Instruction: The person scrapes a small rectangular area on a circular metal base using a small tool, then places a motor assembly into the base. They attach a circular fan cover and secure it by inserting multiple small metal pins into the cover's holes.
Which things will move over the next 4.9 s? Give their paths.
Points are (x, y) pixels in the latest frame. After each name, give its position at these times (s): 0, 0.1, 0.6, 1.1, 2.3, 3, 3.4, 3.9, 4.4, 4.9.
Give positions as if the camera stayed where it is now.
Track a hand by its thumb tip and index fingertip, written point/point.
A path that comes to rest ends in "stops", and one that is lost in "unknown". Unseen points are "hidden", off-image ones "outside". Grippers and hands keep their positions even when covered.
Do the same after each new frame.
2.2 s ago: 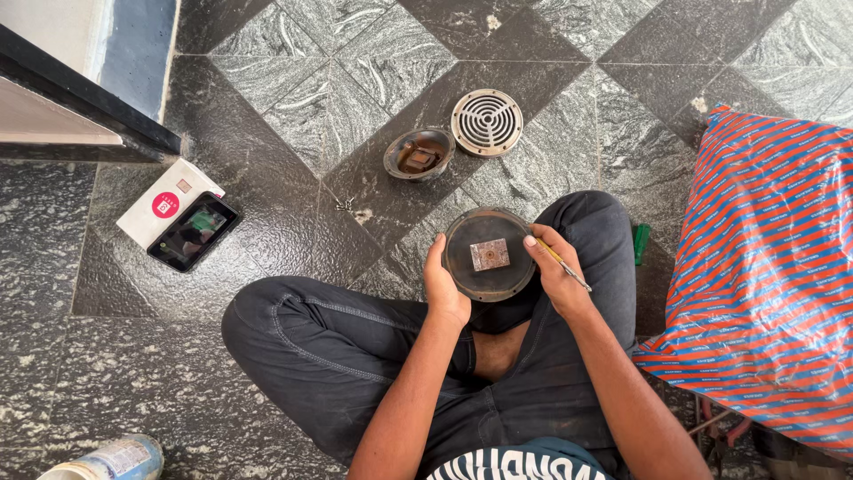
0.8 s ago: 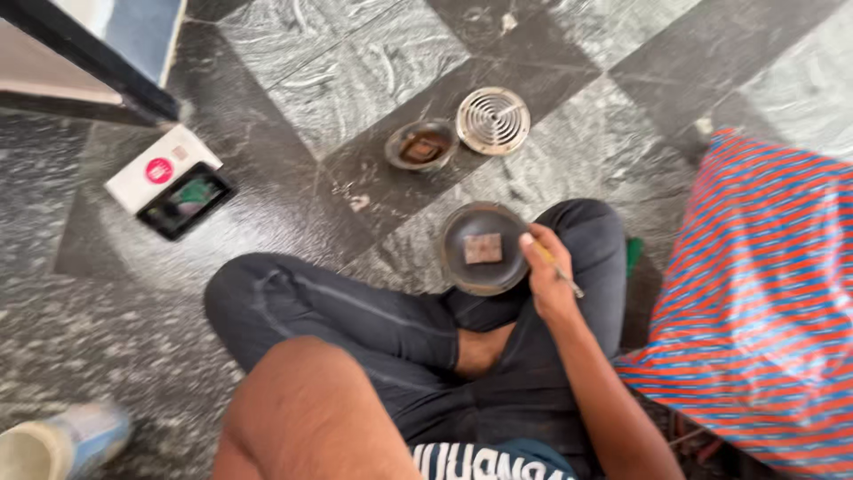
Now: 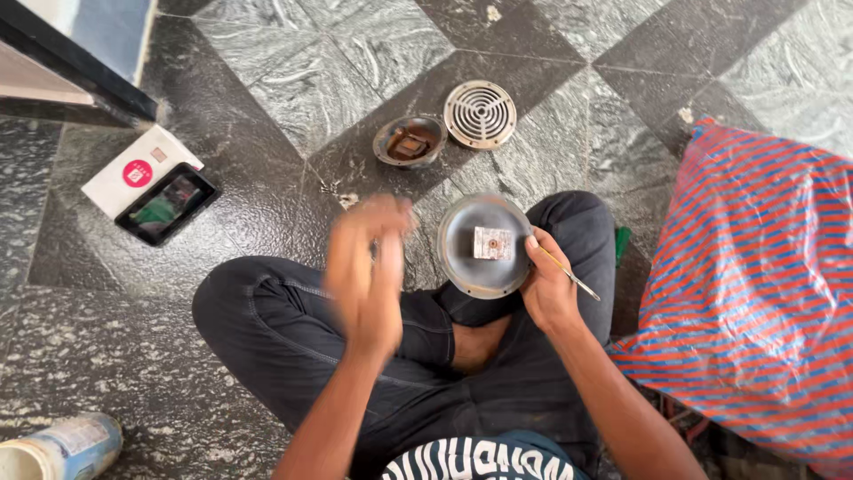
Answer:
dark circular metal base with rectangular plate: (485, 245) (484, 242) (460, 231) (473, 243) (479, 244) stops
thin metal scraping tool with yellow grip: (564, 267) (566, 272) (585, 254) (533, 283) (541, 281) (542, 277) (532, 277) (535, 280) (533, 280) (543, 278)
left hand: (400, 266)/(405, 223) (377, 208)/(411, 195) (415, 217)/(438, 205) (428, 213)/(452, 216) (433, 214)/(455, 221) (434, 211)/(456, 219) stops
right hand: (533, 240)/(520, 226) (531, 237)/(516, 222) (588, 229)/(557, 221) (507, 270)/(508, 261) (503, 262)/(504, 260) (504, 257)/(504, 255) (497, 258)/(497, 256) (497, 259)/(498, 256) (498, 260)/(499, 257) (504, 258)/(505, 255)

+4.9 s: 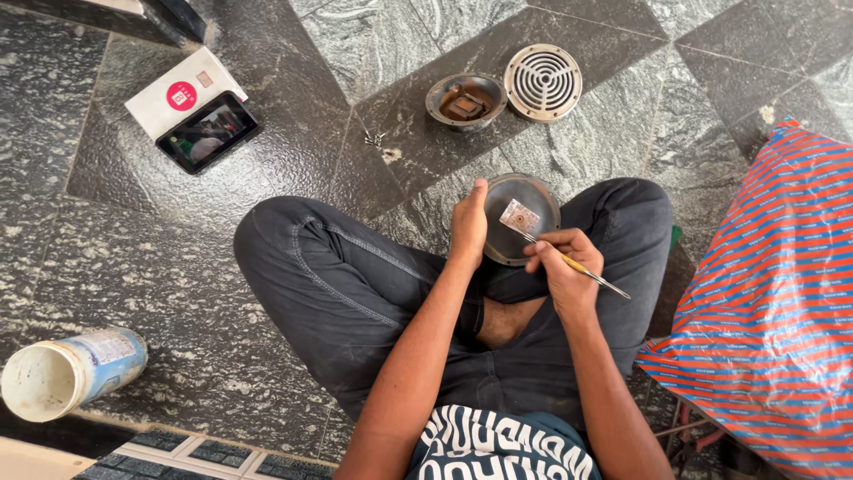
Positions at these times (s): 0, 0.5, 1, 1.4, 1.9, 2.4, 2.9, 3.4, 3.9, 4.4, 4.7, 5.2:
thin metal scraping tool with yellow grip: (577, 267) (566, 264) (570, 264) (566, 262) (566, 267) (555, 260) (570, 265) (564, 262) (561, 260) (574, 267) (575, 265) (564, 260)
right hand: (540, 240)/(541, 237) (535, 242)/(530, 233) (536, 241)/(530, 233) (534, 239)/(529, 232) (531, 243)/(525, 235) (528, 241)/(522, 233) (532, 240)/(526, 233) stops

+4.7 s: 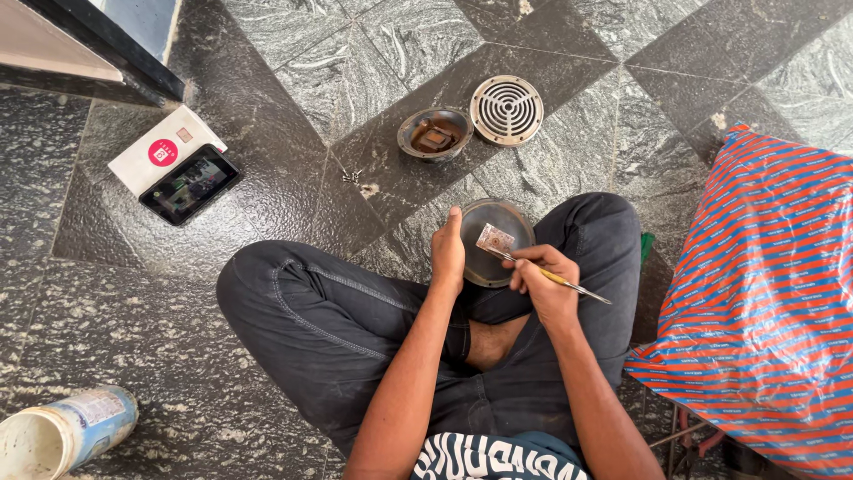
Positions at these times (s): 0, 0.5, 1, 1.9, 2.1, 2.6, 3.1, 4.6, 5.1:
thin metal scraping tool with yellow grip: (558, 279) (548, 275) (554, 277) (554, 275) (558, 277) (540, 269) (549, 272) (550, 275) (559, 275)

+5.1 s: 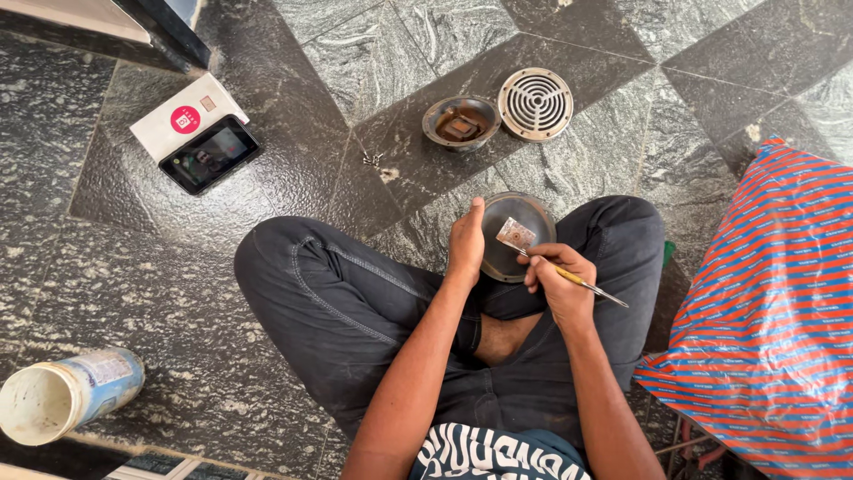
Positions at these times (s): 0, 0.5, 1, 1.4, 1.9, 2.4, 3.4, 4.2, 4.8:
thin metal scraping tool with yellow grip: (573, 277) (568, 277) (563, 275) (575, 281) (561, 277) (560, 277) (524, 298) (533, 292) (533, 290)
right hand: (536, 254)/(529, 249) (533, 255)/(527, 250) (530, 257)/(524, 249) (537, 254)/(530, 249) (530, 257)/(524, 250) (526, 255)/(522, 246) (507, 268)/(513, 259) (513, 264)/(517, 255) (514, 261)/(518, 252)

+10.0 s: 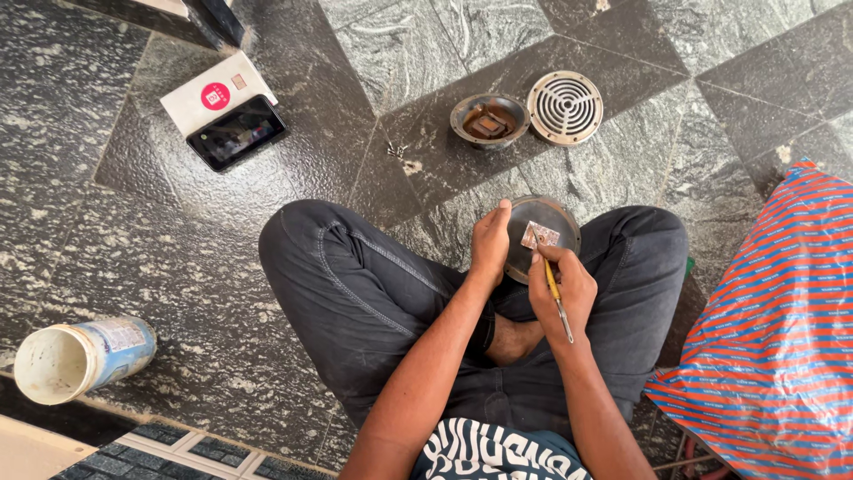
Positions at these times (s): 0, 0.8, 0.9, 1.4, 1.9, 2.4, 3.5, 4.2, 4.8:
thin metal scraping tool with yellow grip: (554, 291) (552, 295) (551, 303) (553, 292) (554, 301) (552, 302) (559, 294) (579, 284) (577, 285)

